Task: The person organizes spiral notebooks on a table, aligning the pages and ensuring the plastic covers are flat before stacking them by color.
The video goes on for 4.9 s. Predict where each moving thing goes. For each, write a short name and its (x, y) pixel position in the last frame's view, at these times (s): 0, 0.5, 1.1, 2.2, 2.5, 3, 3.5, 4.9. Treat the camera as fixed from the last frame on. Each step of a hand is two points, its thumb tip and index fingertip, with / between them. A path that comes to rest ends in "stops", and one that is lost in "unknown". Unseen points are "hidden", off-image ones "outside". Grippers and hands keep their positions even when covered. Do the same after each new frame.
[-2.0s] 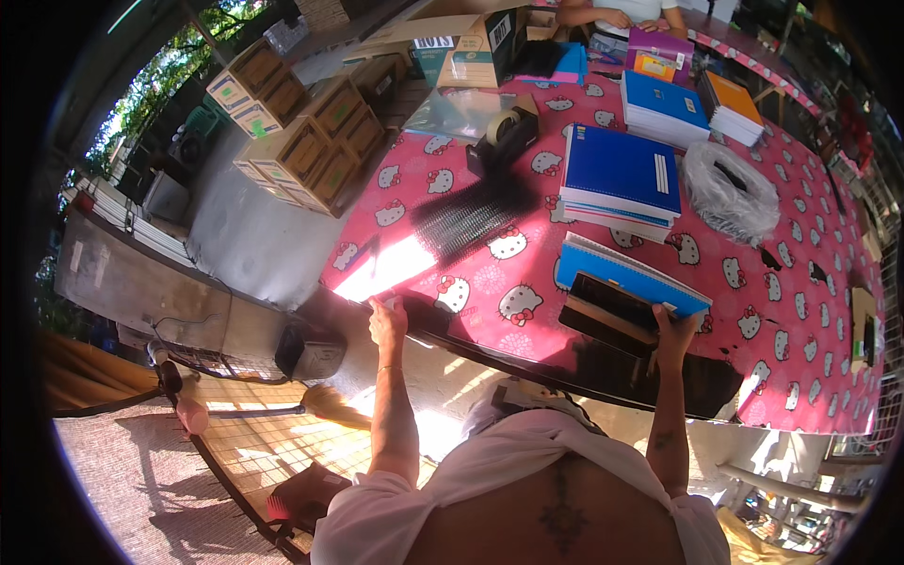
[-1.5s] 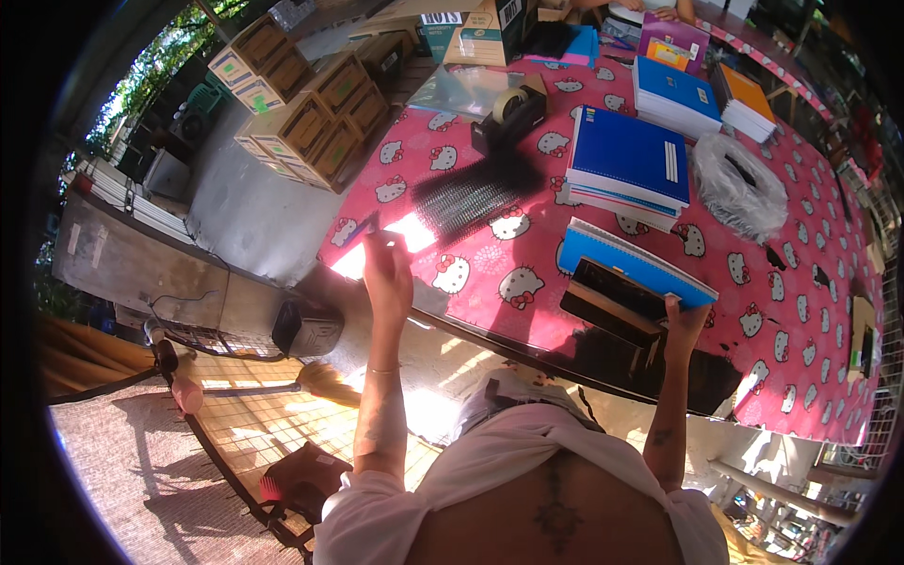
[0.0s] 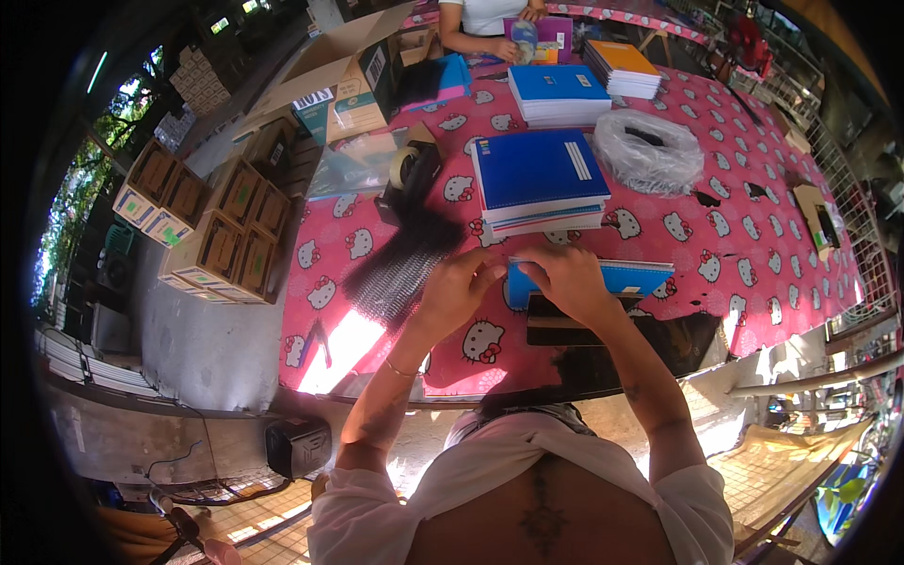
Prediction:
black spiral coil: (500, 263) (504, 259) (506, 264) (502, 235) (507, 233) (510, 233) (509, 250) (515, 260)
left hand: (501, 269)/(494, 263) (506, 262)/(502, 257) (506, 268)/(502, 265) (507, 230)/(499, 245) (508, 231)/(501, 246) (510, 240)/(505, 235) (509, 261)/(500, 246) (512, 268)/(509, 258)
right hand: (525, 269)/(524, 258) (527, 270)/(523, 260) (529, 273)/(525, 261) (523, 246)/(523, 237) (525, 247)/(521, 235) (525, 248)/(521, 236) (525, 266)/(520, 254) (528, 273)/(527, 263)

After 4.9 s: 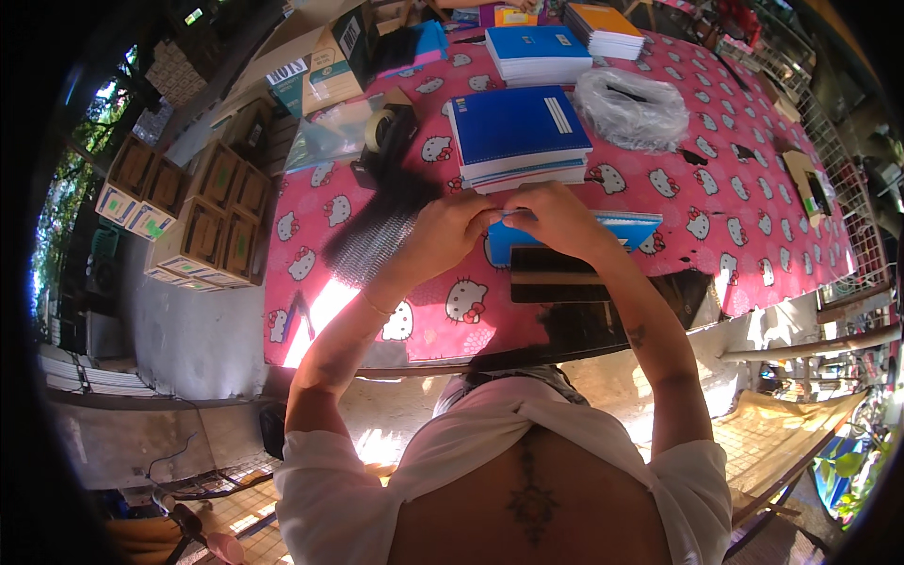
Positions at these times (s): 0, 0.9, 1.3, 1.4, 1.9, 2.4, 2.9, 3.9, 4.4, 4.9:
light blue notebook: (593, 230) (591, 225) (591, 230) (546, 230) (556, 230) (559, 227) (555, 226) (559, 230) (586, 234) (567, 231)
black spiral coil: (494, 212) (485, 208) (486, 209) (489, 213) (504, 211) (486, 205) (504, 208) (509, 214) (552, 219) (554, 210)
left hand: (492, 220)/(489, 211) (481, 222)/(475, 207) (484, 215)/(481, 204) (486, 218)/(484, 204) (504, 224)/(500, 206) (494, 206)/(473, 175) (502, 208)/(489, 204) (554, 247)/(520, 195) (545, 227)/(541, 210) (561, 245)/(527, 193)
right hand: (508, 225)/(507, 215) (502, 222)/(499, 206) (512, 227)/(504, 209) (537, 219)/(533, 198) (553, 217)/(551, 205) (553, 218)/(552, 213) (553, 218)/(550, 212) (548, 225)/(548, 194) (615, 241)/(605, 217) (606, 239)/(598, 223)

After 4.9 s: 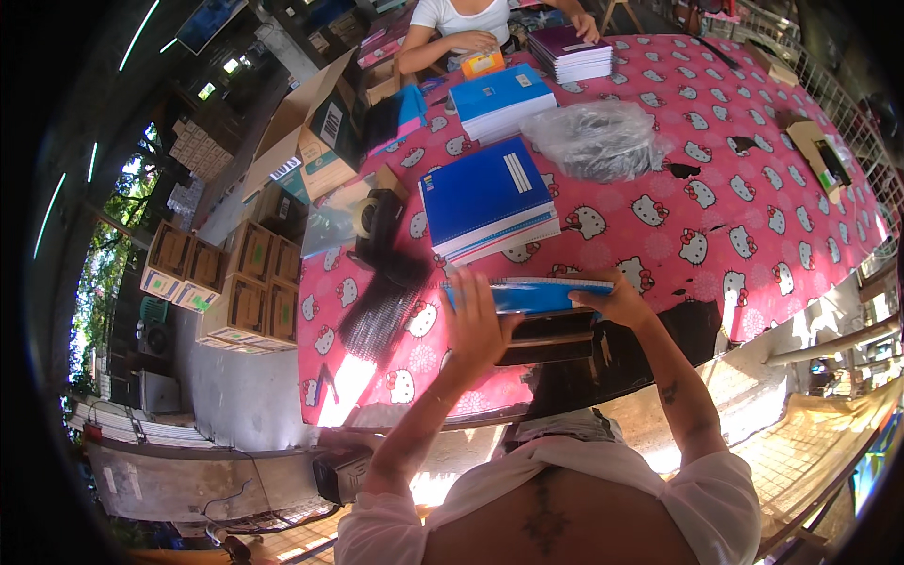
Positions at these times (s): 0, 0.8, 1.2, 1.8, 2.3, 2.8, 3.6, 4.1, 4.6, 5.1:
light blue notebook: (531, 295) (539, 297) (514, 290) (517, 293) (552, 287) (542, 299) (565, 310) (569, 304) (570, 300) (709, 200)
blue-handled pliers: (326, 386) (326, 386) (326, 386) (326, 386) (326, 386) (322, 392) (472, 344) (469, 351) (457, 355) (434, 370)
black spiral coil: (508, 281) (522, 283) (523, 273) (521, 278) (567, 284) (550, 275) (562, 287) (566, 284) (561, 279) (670, 209)
left hand: (522, 313)/(477, 271) (553, 301)/(522, 252) (576, 333)/(559, 276) (600, 363)/(593, 308) (350, 323)/(320, 317) (333, 390)/(322, 384) (449, 335)/(469, 328) (439, 346)/(465, 340) (447, 356)/(452, 337) (425, 383)/(403, 370)
right hand: (572, 296)/(564, 280) (570, 303)/(564, 288) (574, 305)/(564, 283) (571, 304)/(563, 286) (593, 329)/(599, 306) (509, 347)/(500, 334) (474, 319)/(469, 304) (475, 313)/(473, 304) (478, 315)/(471, 300) (749, 176)/(745, 168)

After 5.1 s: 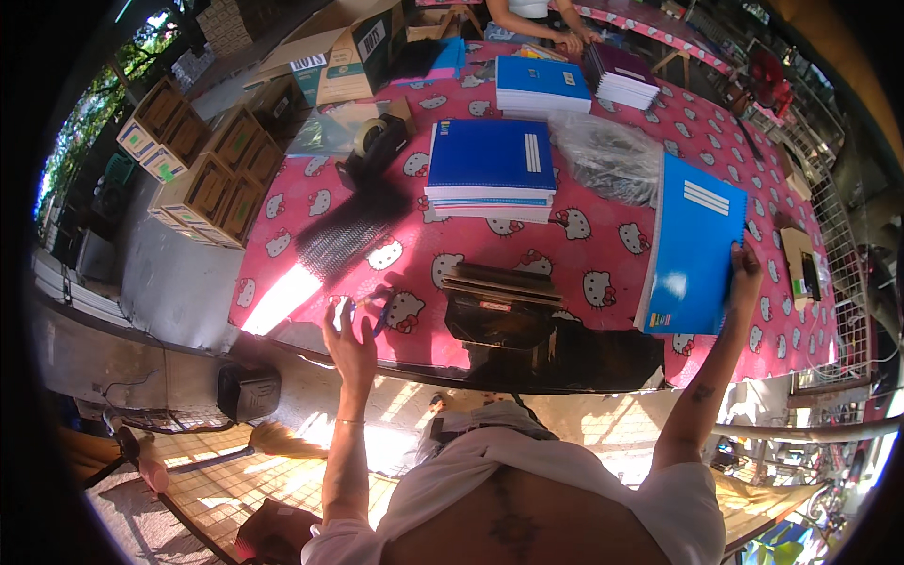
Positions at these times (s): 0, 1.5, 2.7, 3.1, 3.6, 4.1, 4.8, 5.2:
light blue notebook: (692, 247) hidden (658, 284) stops
black notebook holder stand: (500, 305) (500, 305) (500, 305) (493, 321) (488, 323) (492, 323) (497, 334) (497, 334)
black spiral coil: (654, 240) hidden (623, 275) stops
left hand: (365, 320)/(347, 299) (411, 444)/(409, 454) (355, 292)/(349, 277) (382, 267)/(383, 257) (483, 192)/(486, 174) (487, 182)/(489, 175) (486, 174)/(487, 172) (483, 160)/(487, 147)
right hand: (734, 242)/(732, 235) (461, 394)/(456, 376) (451, 310)/(451, 275) (481, 316)/(483, 296) (467, 318)/(472, 300) (466, 316)/(472, 296) (543, 198)/(555, 183) (552, 163)/(566, 145)

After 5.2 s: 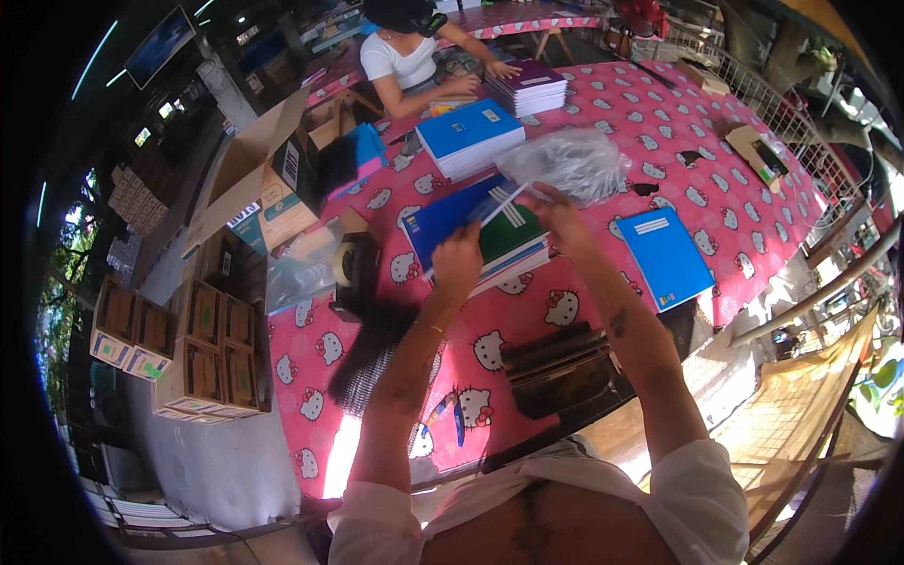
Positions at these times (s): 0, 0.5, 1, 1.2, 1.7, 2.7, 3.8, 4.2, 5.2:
dark blue notebook: (459, 219) (622, 316) (607, 318) (611, 317) (554, 354) (591, 359) (591, 355) (597, 347) (577, 355)
black spiral coil: hidden hidden hidden hidden hidden (482, 386) (492, 360) (494, 365) (480, 356)
left hand: (480, 236)/(477, 222) (617, 306)/(629, 285) (612, 314)/(620, 294) (615, 318)/(623, 301) (516, 388)/(490, 359) (487, 391)/(481, 380) (500, 370)/(495, 352) (504, 375)/(494, 360) (536, 377)/(502, 342)
right hand: (537, 206)/(537, 182) (623, 335)/(619, 313) (609, 337)/(603, 326) (610, 338)/(605, 324) (598, 347)/(597, 317) (516, 372)/(509, 358) (520, 364)/(514, 354) (520, 370)/(514, 358) (551, 353)/(541, 344)

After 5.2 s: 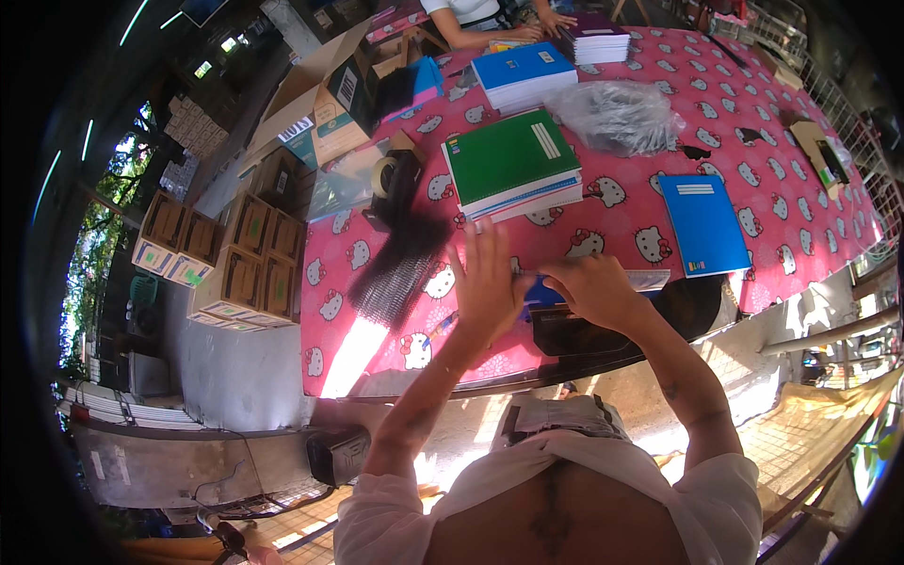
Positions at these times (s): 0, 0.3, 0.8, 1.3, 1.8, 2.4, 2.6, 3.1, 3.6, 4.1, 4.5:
dark blue notebook: (579, 288) (571, 283) (579, 287) (593, 289) (579, 286) (550, 286) (535, 282) (547, 284) (574, 292) (573, 279) (585, 291)
blue-handled pliers: (446, 323) (446, 323) (446, 323) (446, 323) (446, 323) (446, 323) (446, 323) (446, 323) (446, 323) (439, 342) (467, 327)
black notebook holder stand: (585, 331) (585, 331) (585, 331) (585, 331) (585, 331) (585, 331) (585, 331) (585, 331) (560, 334) (538, 322) (542, 331)
black spiral coil: (487, 275) (495, 267) (499, 272) (565, 280) (558, 267) (557, 270) (561, 266) (565, 265) (588, 283) (559, 259) (576, 276)
left hand: (540, 308)/(511, 265) (547, 315)/(525, 272) (569, 297)/(543, 249) (569, 292)/(560, 274) (578, 299)/(551, 250) (600, 332)/(592, 276) (609, 308)/(596, 252) (635, 311)/(626, 251) (474, 324)/(444, 301) (426, 331)/(440, 322) (453, 311)/(480, 306)
right hand: (555, 283)/(546, 271) (581, 280)/(575, 267) (580, 287)/(576, 274) (616, 297)/(605, 274) (612, 290)/(602, 266) (609, 295)/(601, 272) (608, 296)/(602, 273) (612, 292)/(607, 269) (585, 363)/(593, 332) (508, 301)/(494, 280) (497, 282)/(504, 274)

